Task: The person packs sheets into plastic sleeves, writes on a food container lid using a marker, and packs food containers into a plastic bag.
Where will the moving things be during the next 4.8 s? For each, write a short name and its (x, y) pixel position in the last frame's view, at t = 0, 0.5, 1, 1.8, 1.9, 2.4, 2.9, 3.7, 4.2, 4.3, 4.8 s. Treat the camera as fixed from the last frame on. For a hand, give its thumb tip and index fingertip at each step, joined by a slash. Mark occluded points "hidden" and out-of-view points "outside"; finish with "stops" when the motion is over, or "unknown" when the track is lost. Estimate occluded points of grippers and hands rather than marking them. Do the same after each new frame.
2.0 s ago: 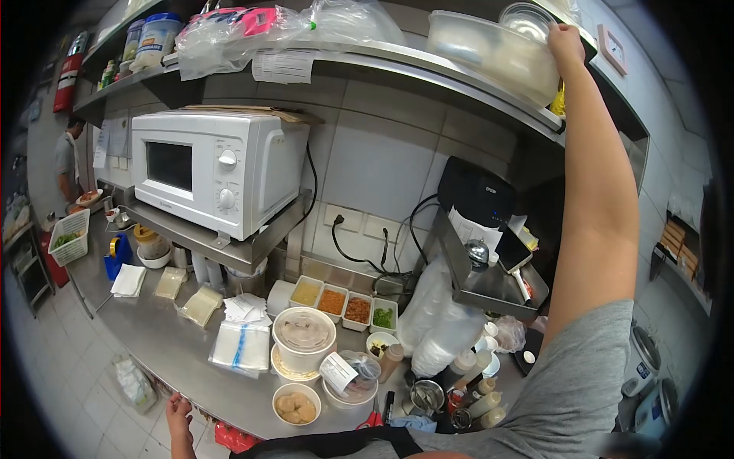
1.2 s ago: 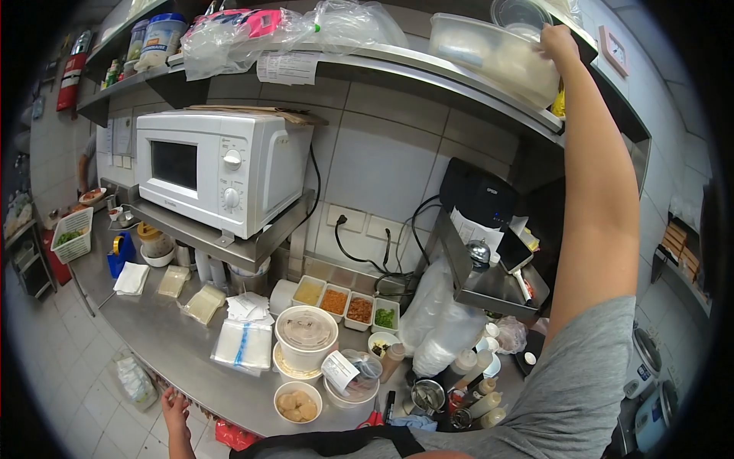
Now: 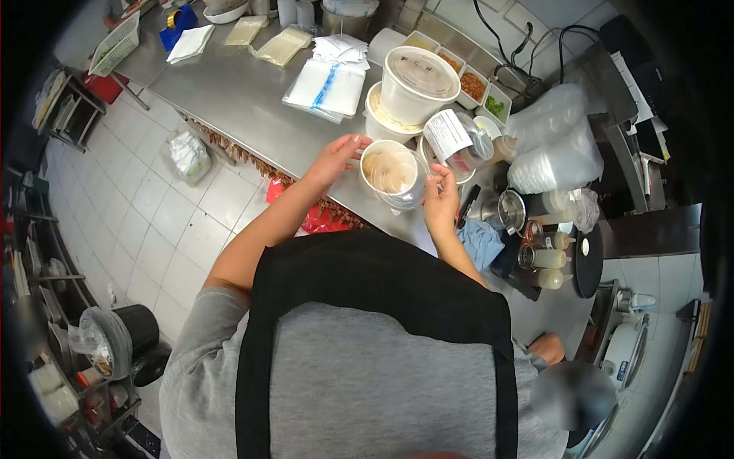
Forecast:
clear round plastic lid: (401, 181) (392, 175) (395, 177) (393, 181) (392, 183) (393, 194) (393, 192) (398, 190) stops
small white paper bowl of food: (389, 170) (390, 180) (393, 181) (392, 184) (391, 184) (391, 198) (391, 195) (396, 193) stops
left hand: (360, 138)/(370, 142) (395, 190)/(402, 149) (394, 205)/(407, 148) (365, 181)/(366, 163) (366, 187)/(376, 157) (366, 222)/(418, 193) (366, 209)/(415, 192) (380, 220)/(420, 175) (377, 217)/(418, 177) (374, 215)/(416, 178) (381, 222)/(418, 171)
right hand: (426, 176)/(430, 167) (416, 171)/(419, 166) (419, 176)/(412, 174) (420, 194)/(427, 184) (415, 195)/(430, 184) (391, 222)/(397, 213) (385, 219)/(396, 214) (387, 218)/(395, 214) (384, 217)/(396, 213) (386, 218)/(395, 213) (390, 224)/(395, 215)

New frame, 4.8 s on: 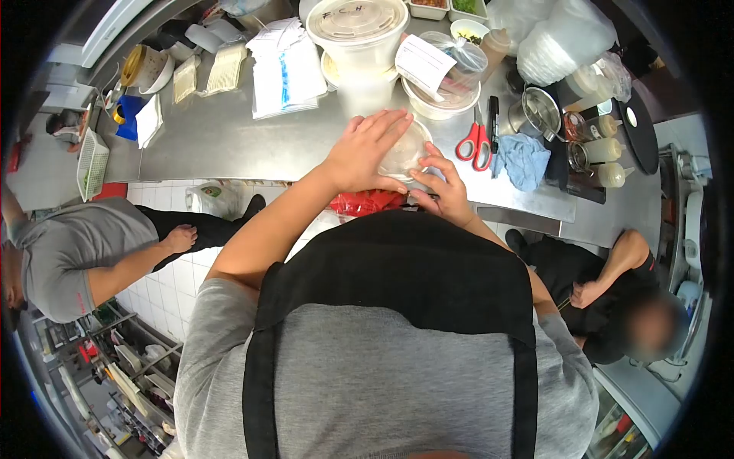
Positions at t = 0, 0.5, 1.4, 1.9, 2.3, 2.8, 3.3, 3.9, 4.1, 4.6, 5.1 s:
clear round plastic lid: (404, 149) (401, 142) (402, 144) (403, 138) (396, 138) (408, 137) (406, 142) (393, 123) (383, 129) stops
small white paper bowl of food: (404, 154) (401, 147) (402, 147) (403, 143) (396, 142) (410, 141) (406, 146) (391, 128) (384, 133) stops
left hand: (402, 192)/(412, 121) (397, 185)/(415, 118) (393, 185)/(415, 121) (407, 184)/(411, 113) (381, 187)/(373, 110) (414, 177)/(398, 108) (417, 179)/(438, 132) (427, 150)/(407, 116) (458, 203)/(443, 171) (295, 293)/(278, 274) (178, 237)/(167, 215)
right hand: (414, 188)/(412, 178) (420, 166)/(418, 155) (403, 181)/(404, 171) (410, 175)/(407, 166) (454, 136)/(446, 127) (426, 124)/(417, 122) (559, 189)/(546, 176) (658, 212)/(655, 203) (672, 194)/(672, 183) (541, 218)/(543, 191) (219, 123)/(214, 107)

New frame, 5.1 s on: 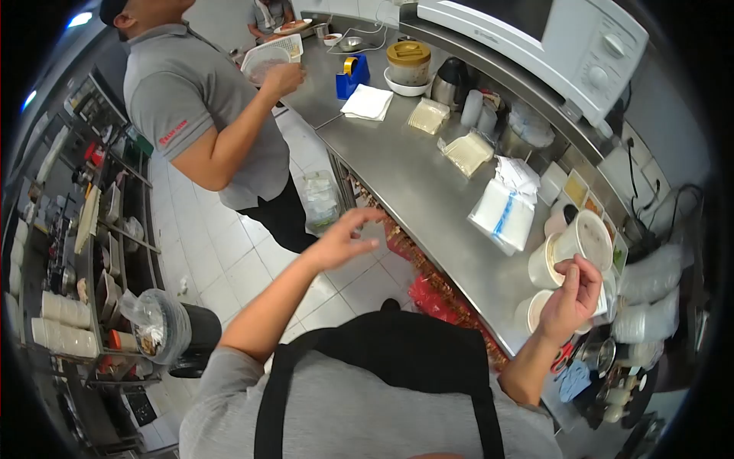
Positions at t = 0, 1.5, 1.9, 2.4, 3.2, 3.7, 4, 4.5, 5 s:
clear round plastic lid: (542, 311) (542, 311) (542, 311) (542, 311) (542, 311) (504, 327) (514, 320) (528, 315) (527, 312)
small white paper bowl of food: (536, 313) (536, 313) (536, 313) (536, 313) (536, 313) (501, 327) (511, 320) (522, 316) (523, 313)
black marker: (579, 346) (579, 346) (579, 346) (579, 346) (579, 346) (579, 346) (579, 346) (578, 347) (572, 368)
strip of clear tape: hidden (351, 71) (339, 108) (345, 124) (544, 313) hidden hidden hidden hidden
left hand: (377, 245)/(380, 215) (338, 73)/(347, 83) (347, 74)/(355, 84) (351, 85)/(349, 90) (535, 283)/(541, 264) (515, 290)/(522, 272) (531, 288)/(537, 302) (523, 342)/(557, 327) (539, 365)/(576, 341)
right hand: (569, 270)/(575, 259) (348, 69)/(357, 66) (338, 103)/(348, 96) (344, 129)/(351, 128) (549, 340)/(557, 339) (530, 334)/(540, 332) (549, 324)/(550, 318) (574, 354)/(580, 357) (585, 384)/(597, 383)

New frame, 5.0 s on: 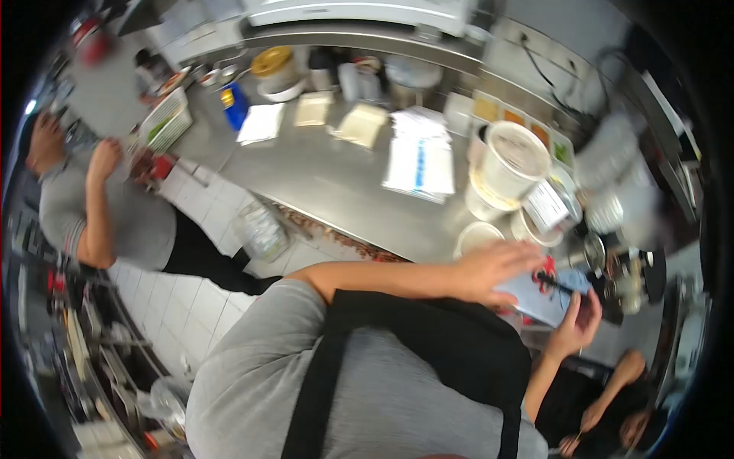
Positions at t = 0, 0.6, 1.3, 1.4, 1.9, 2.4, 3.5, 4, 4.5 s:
black marker: (557, 285) (515, 308) (516, 249) (516, 243) (509, 254) (508, 255) (521, 255) (521, 254) (531, 279)
black marker cap: hidden hidden (467, 291) (472, 299) (472, 302) (472, 301) (471, 301) (470, 301) (477, 277)
left hand: (511, 302)/(540, 261) (483, 319)/(481, 304) (466, 303)/(465, 284) (470, 310)/(470, 291) (470, 312)/(470, 295) (470, 313)/(470, 295) (471, 314)/(469, 295) (470, 314)/(470, 295) (483, 292)/(481, 279)
right hand: (578, 296)/(591, 290) (562, 281)/(545, 266) (515, 229)/(509, 238) (515, 224)/(509, 236) (501, 234)/(500, 248) (500, 236)/(501, 250) (515, 236)/(514, 250) (520, 236)/(517, 251) (535, 255)/(528, 273)

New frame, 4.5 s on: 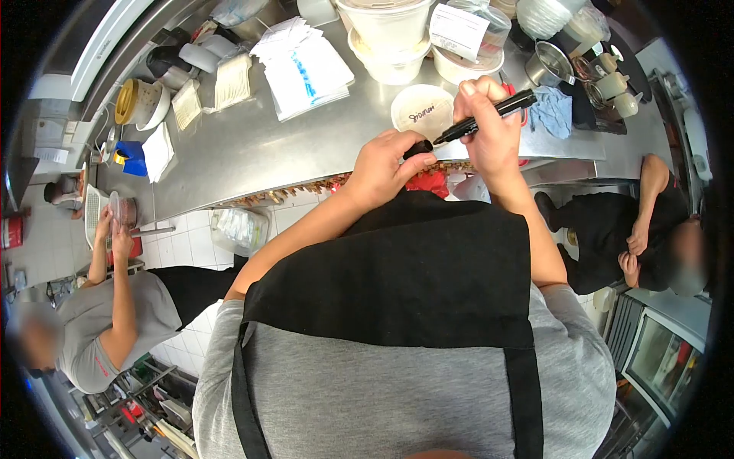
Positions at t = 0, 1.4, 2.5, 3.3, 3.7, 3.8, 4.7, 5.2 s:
clear plastic containers with receipt: (469, 30) (480, 36) outside outside stops
black marker: (485, 117) (514, 60) stops
left hand: (435, 163)/(424, 149) (505, 52)/(509, 13) outside outside outside outside (328, 158)/(316, 128) (334, 160)/(323, 128)
right hand: (465, 85)/(471, 112) (462, 119)/(472, 128) (521, 55)/(517, 63) (490, 130)/(496, 132) (487, 133)/(495, 136) (487, 137)/(494, 138) (455, 315)/(460, 321) (422, 222)/(423, 219)

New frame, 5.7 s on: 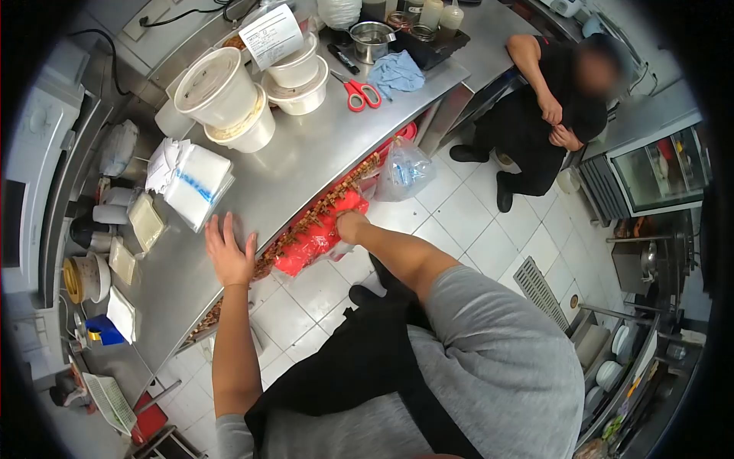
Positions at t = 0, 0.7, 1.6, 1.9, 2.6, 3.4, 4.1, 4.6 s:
red carrier bag: (327, 229) (354, 254) (386, 338) (355, 292) (338, 261) (341, 295) (317, 311) (356, 294)
left hand: (252, 235)/(228, 214) (358, 281)/(355, 263) (376, 293)/(366, 274) (285, 313)/(278, 261) (306, 237)/(297, 226) (312, 273)/(323, 264) (252, 300)/(266, 284) (325, 255)/(327, 249)
right hand: (344, 230)/(342, 226) (391, 257)/(388, 254) (385, 264)/(370, 209) (330, 166)/(316, 151) (338, 219)/(328, 187) (354, 298)/(347, 302) (377, 298)/(365, 303) (340, 274)/(314, 255)

